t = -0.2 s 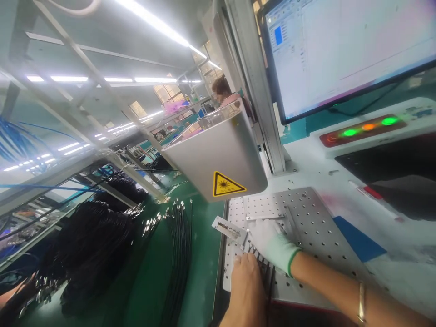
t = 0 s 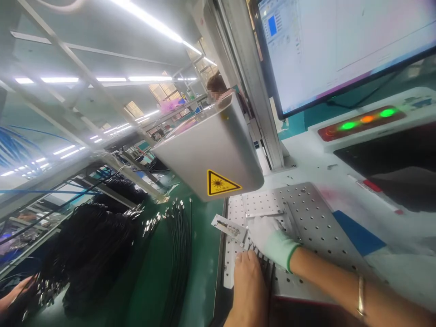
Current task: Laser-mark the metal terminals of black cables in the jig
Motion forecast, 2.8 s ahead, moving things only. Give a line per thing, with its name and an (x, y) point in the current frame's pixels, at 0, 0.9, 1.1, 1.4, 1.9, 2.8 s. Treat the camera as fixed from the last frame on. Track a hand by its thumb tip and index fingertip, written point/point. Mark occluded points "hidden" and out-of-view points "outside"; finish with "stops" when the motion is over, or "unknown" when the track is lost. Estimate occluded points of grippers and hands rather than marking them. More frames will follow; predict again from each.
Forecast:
metal jig with swivel cover: (256, 243) (253, 241) (254, 242) (254, 242) (263, 250) (262, 252)
small bunch of black cables with metal terminals: (263, 267) (258, 257) (260, 258) (261, 260) (255, 278) (260, 278)
left hand: (250, 271)/(256, 265) (253, 264)/(256, 262) (256, 265)/(258, 261) (257, 264)/(260, 261) (224, 243)/(225, 240) (265, 312)/(249, 271)
right hand: (257, 228)/(254, 228) (254, 228)/(253, 227) (256, 229)/(254, 228) (256, 230)/(253, 229) (282, 235)/(280, 235) (297, 274)/(296, 254)

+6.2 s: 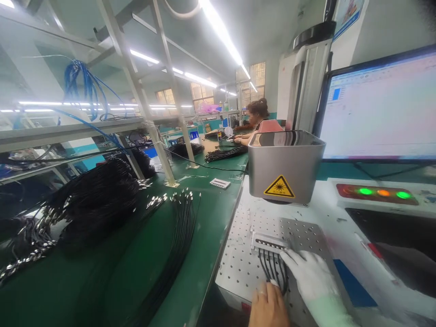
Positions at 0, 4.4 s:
red and white marker pen: (375, 252) (283, 235)
right hand: (303, 265)/(280, 252) (267, 235)/(268, 241)

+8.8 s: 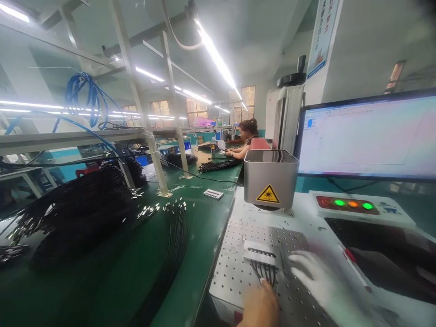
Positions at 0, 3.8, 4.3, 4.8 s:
metal jig with swivel cover: (260, 253) (259, 231) (259, 249) (259, 266)
small bunch of black cables with metal terminals: (264, 273) (250, 235) (249, 263) (248, 290)
left hand: (260, 300)/(263, 284) (248, 234)/(245, 244) unknown
right hand: (296, 269)/(290, 264) (382, 307)/(368, 302) (310, 290)/(300, 275) (286, 277)/(273, 277)

